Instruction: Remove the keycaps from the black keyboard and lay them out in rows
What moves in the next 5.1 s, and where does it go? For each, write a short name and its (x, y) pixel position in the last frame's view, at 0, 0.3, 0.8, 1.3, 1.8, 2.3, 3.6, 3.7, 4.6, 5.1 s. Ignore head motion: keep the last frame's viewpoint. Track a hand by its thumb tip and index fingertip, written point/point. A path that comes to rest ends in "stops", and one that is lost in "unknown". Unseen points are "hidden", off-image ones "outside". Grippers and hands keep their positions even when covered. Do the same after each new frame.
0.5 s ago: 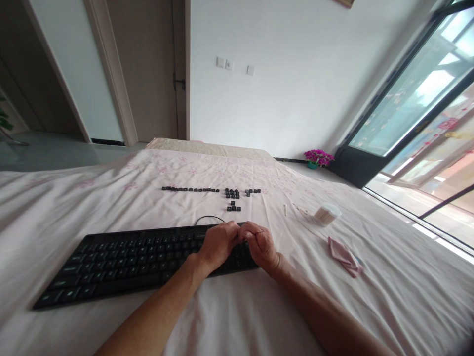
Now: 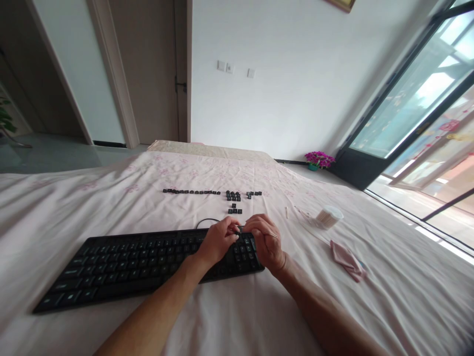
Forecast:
wire keycap puller: (250, 230) (248, 227) (265, 208) (265, 211) (264, 214) (263, 218) (257, 239) (257, 238) (254, 233) (260, 230)
black square keycap: (238, 229) (237, 230) (253, 209) (256, 196) stops
left hand: (237, 236)/(242, 229) (235, 233)/(236, 218) (237, 233)/(239, 217) (236, 233)/(241, 221) (236, 233)/(241, 223) (238, 236)/(245, 232) (252, 237)/(249, 244) (252, 236)/(249, 241) (241, 232)/(247, 230) (246, 237)/(249, 231)
right hand: (255, 228)/(245, 233) (244, 224)/(241, 224) (256, 209)/(255, 209) (258, 197)/(258, 196) (257, 193)/(257, 194) (261, 206)/(255, 216) (254, 236)/(249, 246) (253, 237)/(249, 246) (251, 236)/(251, 239) (251, 229)/(254, 239)

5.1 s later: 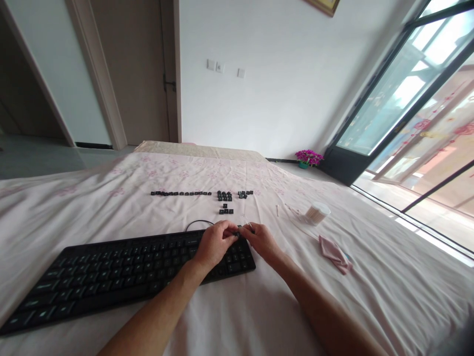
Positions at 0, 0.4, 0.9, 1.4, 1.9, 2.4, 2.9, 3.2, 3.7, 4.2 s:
wire keycap puller: (250, 229) (251, 232) (256, 222) hidden hidden hidden hidden hidden (257, 213) (256, 232)
black square keycap: (238, 232) (236, 232) (241, 221) (252, 196) (250, 195) stops
right hand: (241, 228)/(244, 238) (240, 233)/(236, 229) (244, 220)/(241, 219) (255, 196)/(254, 195) (253, 194)/(252, 192) (248, 196)/(247, 194) (252, 197)/(252, 195) (250, 196)/(251, 194) (252, 204)/(249, 207) (250, 229)/(248, 237)

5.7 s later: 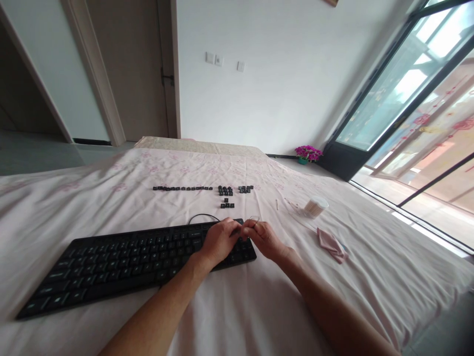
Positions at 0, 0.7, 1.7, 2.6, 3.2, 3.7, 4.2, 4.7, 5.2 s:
wire keycap puller: (252, 225) (250, 232) (250, 230) (253, 218) (257, 224) (255, 217) (253, 211) (252, 205) (240, 228)
long black keycap: hidden hidden hidden (238, 224) (241, 222) (258, 197) (256, 195) stops
left hand: (240, 232)/(242, 237) (249, 235)/(246, 237) (249, 230)/(247, 230) (244, 234)/(246, 217) (244, 228)/(239, 208) (240, 227)/(240, 211) (240, 228)/(243, 215) (233, 218)/(237, 210) (222, 232)/(229, 229)
right hand: (244, 227)/(245, 238) (246, 231)/(244, 240) (244, 228)/(244, 238) (253, 214)/(244, 214) (247, 227)/(245, 228) (262, 201)/(261, 203) unknown

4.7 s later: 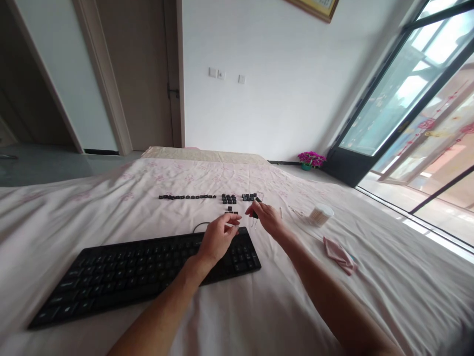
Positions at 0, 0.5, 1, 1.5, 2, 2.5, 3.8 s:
wire keycap puller: (255, 214) (243, 237) (242, 239) (244, 241) (245, 243) (243, 242) hidden
black square keycap: hidden hidden hidden hidden hidden (228, 244) (246, 210)
left hand: (236, 227)/(241, 219) (226, 241)/(233, 238) (228, 249)/(231, 252) (229, 250)/(231, 255) (235, 253)/(232, 255) (231, 246)/(234, 247) (226, 243)/(233, 229)
right hand: (255, 201)/(248, 213) (242, 230)/(235, 241) (236, 237)/(231, 252) (238, 237)/(233, 252) (240, 241)/(235, 255) (242, 241)/(230, 247) (249, 210)/(248, 210)

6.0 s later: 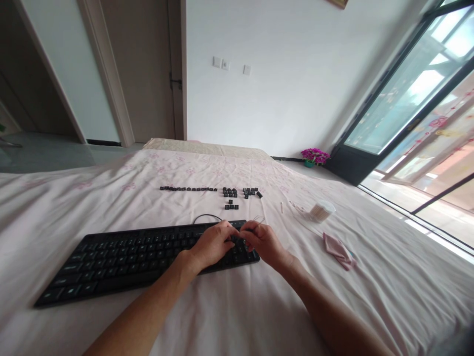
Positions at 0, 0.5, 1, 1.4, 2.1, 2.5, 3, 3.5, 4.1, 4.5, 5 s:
wire keycap puller: (247, 232) (249, 239) (254, 239) (244, 230) hidden hidden (260, 203) (263, 223) (259, 227) (257, 228) (252, 232)
black square keycap: hidden hidden hidden (235, 230) (255, 197) (252, 196) stops
left hand: (230, 243)/(239, 239) (241, 241)/(239, 242) (236, 239)/(241, 236) (233, 233)/(234, 216) (232, 235)/(241, 230) (232, 235)/(241, 230) (232, 235)/(240, 232) (235, 241)/(242, 235) (238, 242)/(244, 234) (239, 243)/(245, 236) (246, 240)/(243, 241)
right hand: (240, 233)/(241, 237) (241, 238)/(239, 243) (247, 235)/(241, 239) (238, 232)/(236, 231) (258, 197)/(256, 196) (254, 196)/(252, 194) (257, 189)/(255, 199) (253, 223)/(252, 227) (247, 229)/(249, 231) (245, 229)/(249, 233) (245, 233)/(245, 239)

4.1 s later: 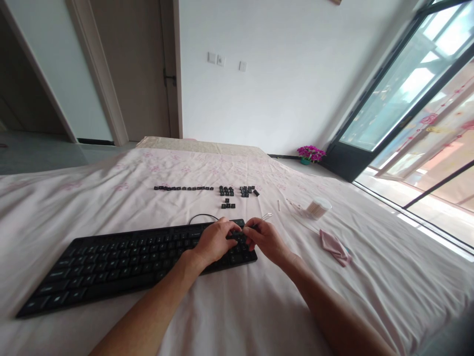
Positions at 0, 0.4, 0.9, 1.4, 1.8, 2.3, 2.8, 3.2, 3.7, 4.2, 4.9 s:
wire keycap puller: (256, 226) (253, 227) (248, 232) (251, 234) (246, 229) (253, 215) (259, 204) (263, 196) hidden hidden (251, 206)
black square keycap: hidden hidden hidden hidden (237, 225) (257, 198) (254, 194) (253, 195) (253, 196) (252, 195) hidden
left hand: (234, 242)/(240, 233) (235, 243)/(242, 236) (243, 239)/(239, 240) (240, 234)/(243, 232) (237, 229)/(237, 217) (236, 229)/(238, 218) (235, 230)/(239, 220) (236, 230)/(240, 223) (235, 231)/(241, 227) (235, 230)/(241, 228) (232, 220)/(237, 220)
right hand: (243, 228)/(246, 231) (241, 229)/(245, 233) (241, 233)/(241, 238) (245, 229)/(241, 234) (241, 229)/(239, 228) (259, 197)/(258, 198) (255, 193)/(254, 193) (261, 187)/(255, 194) (256, 197)/(256, 196) (256, 195)/(252, 192) (253, 192)/(246, 203)

